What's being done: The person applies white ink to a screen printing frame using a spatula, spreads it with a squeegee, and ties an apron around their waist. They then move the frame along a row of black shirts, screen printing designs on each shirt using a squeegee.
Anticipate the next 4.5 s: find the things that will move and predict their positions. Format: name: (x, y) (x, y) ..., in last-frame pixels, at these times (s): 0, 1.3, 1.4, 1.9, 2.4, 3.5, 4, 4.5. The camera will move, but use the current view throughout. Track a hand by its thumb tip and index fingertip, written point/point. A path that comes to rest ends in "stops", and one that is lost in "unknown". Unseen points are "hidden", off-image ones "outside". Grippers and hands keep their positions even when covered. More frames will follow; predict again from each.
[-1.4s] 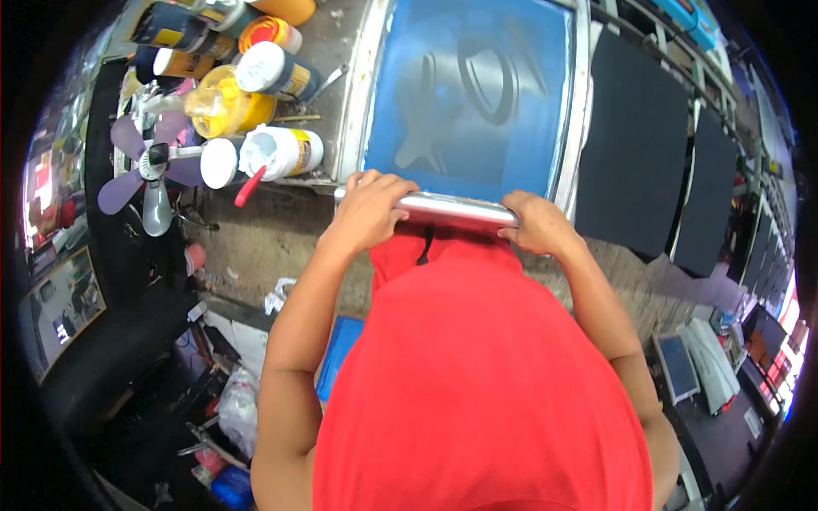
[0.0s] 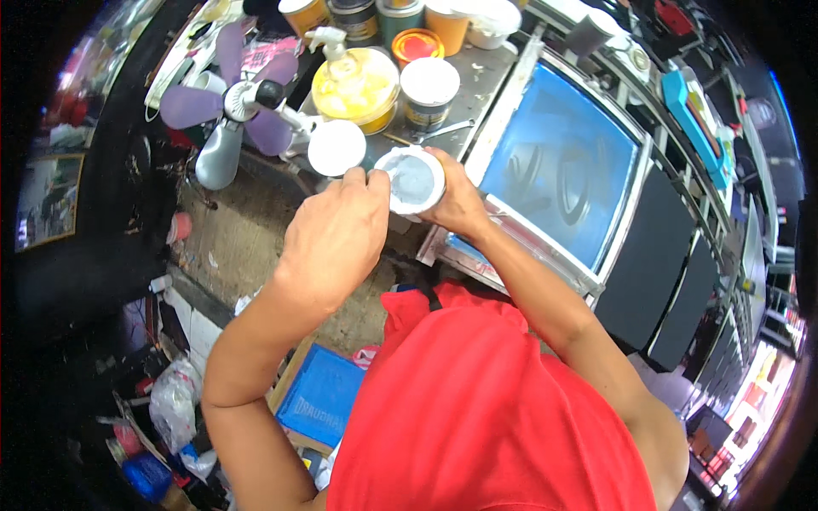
white ink tub: (410, 181) (742, 171) (711, 162) (657, 160) (673, 199) (732, 164) hidden (752, 190)
red spatula: hidden (712, 179) (682, 161) (625, 121) (627, 92) (744, 148) hidden (733, 189)
left hand: (375, 200)/(374, 188) (707, 168)/(697, 171) (665, 144)/(657, 154) (606, 98)/(603, 101) (621, 82)/(630, 81) (728, 138)/(738, 136) (795, 205)/(789, 195) (724, 179)/(716, 186)
right hand: (412, 203)/(423, 147) (719, 154)/(770, 190) (685, 154)/(736, 177) (628, 161)/(666, 169) (646, 196)/(666, 213) (704, 153)/(753, 174) unknown

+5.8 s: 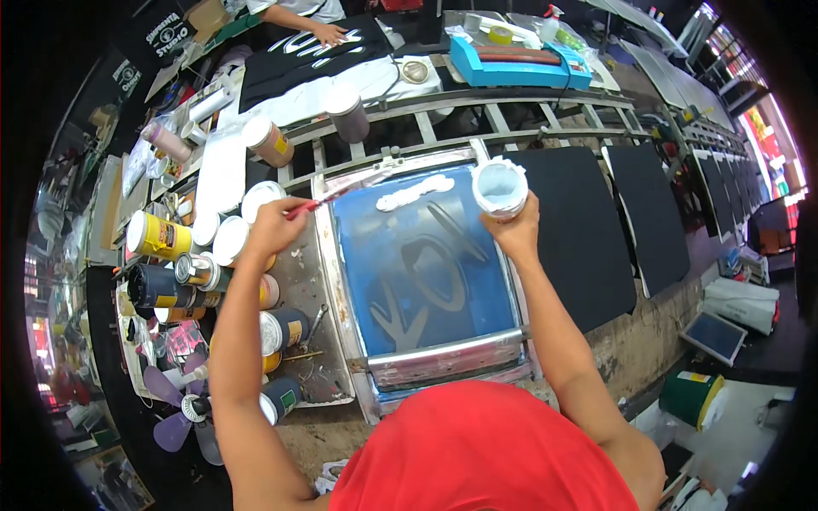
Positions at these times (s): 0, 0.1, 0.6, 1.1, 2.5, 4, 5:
white ink tub: (500, 189) (486, 192) (503, 132) (632, 91) (524, 185) (559, 150) (681, 123)
red spatula: (346, 188) (327, 184) (453, 137) (582, 187) (385, 181) (533, 228) (640, 235)
left hand: (306, 210)/(308, 203) (283, 201)/(286, 192) (408, 200)/(415, 155) (529, 235)/(507, 225) (354, 193)/(358, 182) (460, 328)/(490, 284) (605, 270)/(619, 217)
right hand: (482, 214)/(520, 189) (475, 214)/(512, 181) (484, 133)/(554, 102) (582, 63)/(691, 72) (497, 203)/(542, 194) (509, 151)/(589, 122) (619, 85)/(730, 123)

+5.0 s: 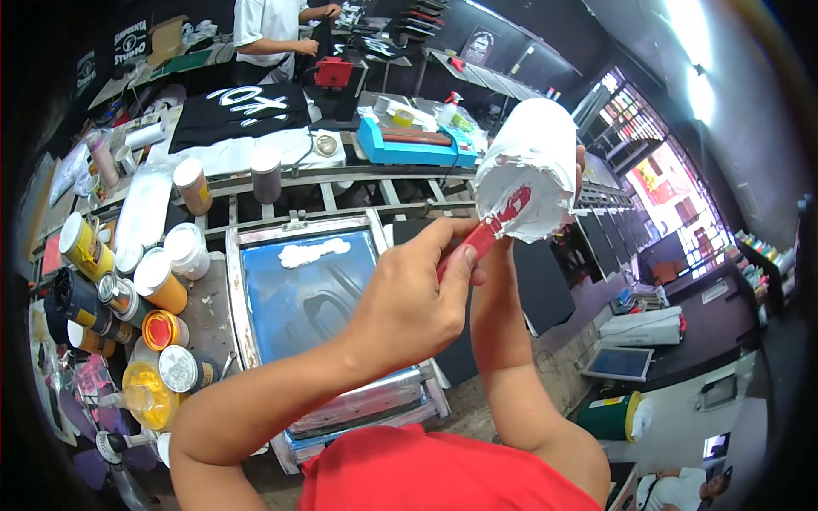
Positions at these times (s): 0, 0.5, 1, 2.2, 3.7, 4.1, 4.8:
white ink tub: (528, 169) (457, 193) (377, 222) (382, 243) (429, 259) (402, 262) (217, 302)
red spatula: (492, 229) (413, 231) (327, 218) (268, 290) (291, 289) (257, 300) (189, 281)
left hand: (472, 250)/(479, 223) (380, 258)/(388, 250) (287, 243)/(294, 238) (263, 327)/(260, 313) (283, 324)/(284, 305) (247, 334)/(245, 325) (156, 410)/(134, 383)
right hand: (485, 151)/(566, 161) (431, 197)/(482, 189) (360, 247)/(398, 232) (381, 273)/(406, 242) (411, 287)/(442, 264) (389, 291)/(417, 263) (218, 332)/(224, 297)

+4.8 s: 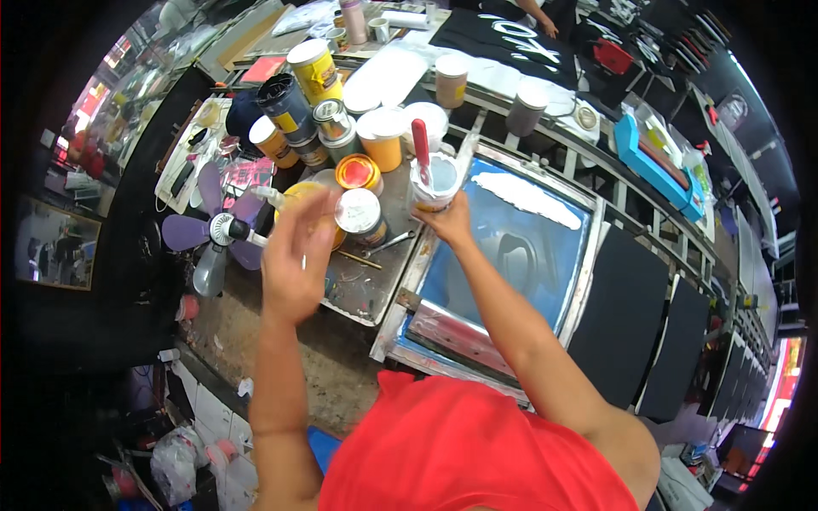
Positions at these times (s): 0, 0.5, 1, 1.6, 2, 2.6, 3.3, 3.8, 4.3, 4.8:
metal squeegee: (463, 340) (463, 340) (469, 341) (525, 220) (533, 190) (524, 212) (502, 287) (528, 201) (533, 195) (541, 173)
white ink tub: (435, 183) (406, 175) stops
red spatula: (422, 149) (392, 143) stops
left hand: (325, 223)/(320, 189) (364, 348)/(361, 334) (412, 319)/(427, 296) (464, 186)/(474, 179) (481, 156)/(490, 145) (464, 180)/(472, 172) (431, 262)/(449, 248) (473, 171)/(484, 160) (472, 168)/(481, 156) (479, 144)/(490, 130)
right hand: (414, 207)/(439, 183) (441, 223)/(458, 209) (526, 365)/(533, 347) (586, 250)/(583, 236) (588, 218)/(585, 207) (580, 241)/(577, 235) (560, 319)/(561, 308) (582, 224)/(577, 213) (584, 220)/(581, 208) (586, 206)/(587, 190)

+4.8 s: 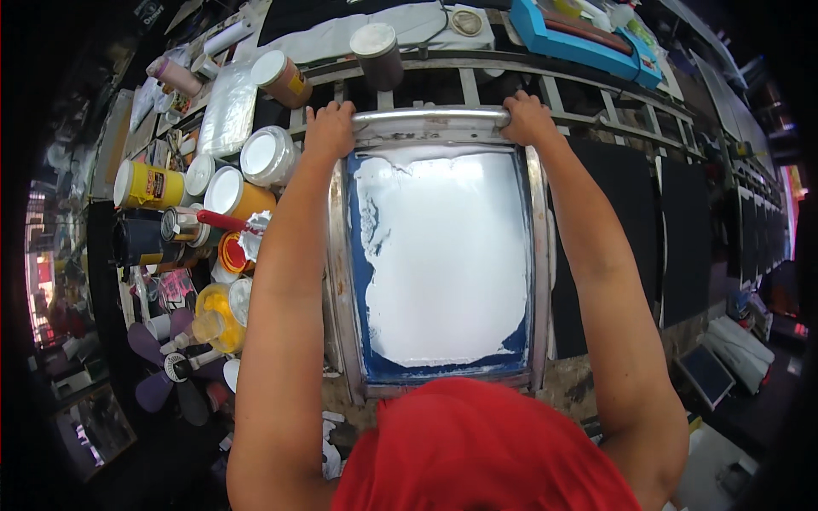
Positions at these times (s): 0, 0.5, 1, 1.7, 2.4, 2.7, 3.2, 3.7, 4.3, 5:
metal squeegee: (429, 125) (419, 148) hidden hidden hidden hidden hidden hidden hidden hidden
left hand: (344, 130)/(350, 105) (314, 274)/(290, 241) (396, 463)/(376, 463) outside unknown
right hand: (510, 131)/(504, 109) (542, 253)/(552, 233) (488, 340)/(481, 333) (414, 419)/(413, 417) outside outside (373, 494)/(356, 493) (394, 500)/(377, 502) (521, 450)/(509, 453) (411, 494)/(403, 490)

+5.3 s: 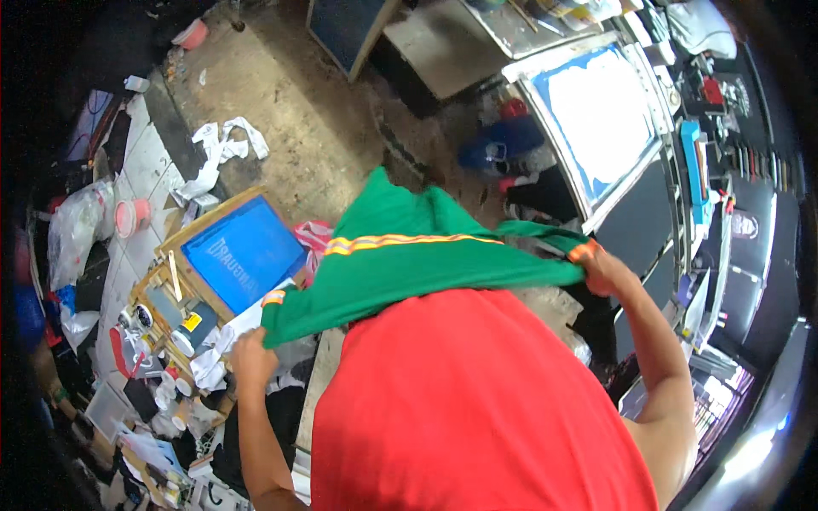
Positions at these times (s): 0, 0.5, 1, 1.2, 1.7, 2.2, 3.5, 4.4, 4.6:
green shirt with reflective stripes: (409, 255) (421, 282) (402, 282) (365, 301) (385, 265) (446, 179) (362, 373) (402, 325) (411, 313)
left hand: (267, 350)/(268, 333) (334, 397)/(329, 385) (366, 390)/(357, 385) (360, 374)/(351, 368) (363, 395)/(353, 389) (483, 433)/(488, 431) (374, 392)/(364, 385) (415, 416)/(424, 410) (427, 414)/(433, 407)
right hand: (587, 271)/(575, 262) (544, 373)/(546, 363) (533, 299)/(530, 287) (398, 312)/(366, 279) (336, 260)/(338, 257) (454, 52)/(436, 61) (347, 355)/(345, 357) (308, 365)/(306, 361) (336, 329)/(329, 323)

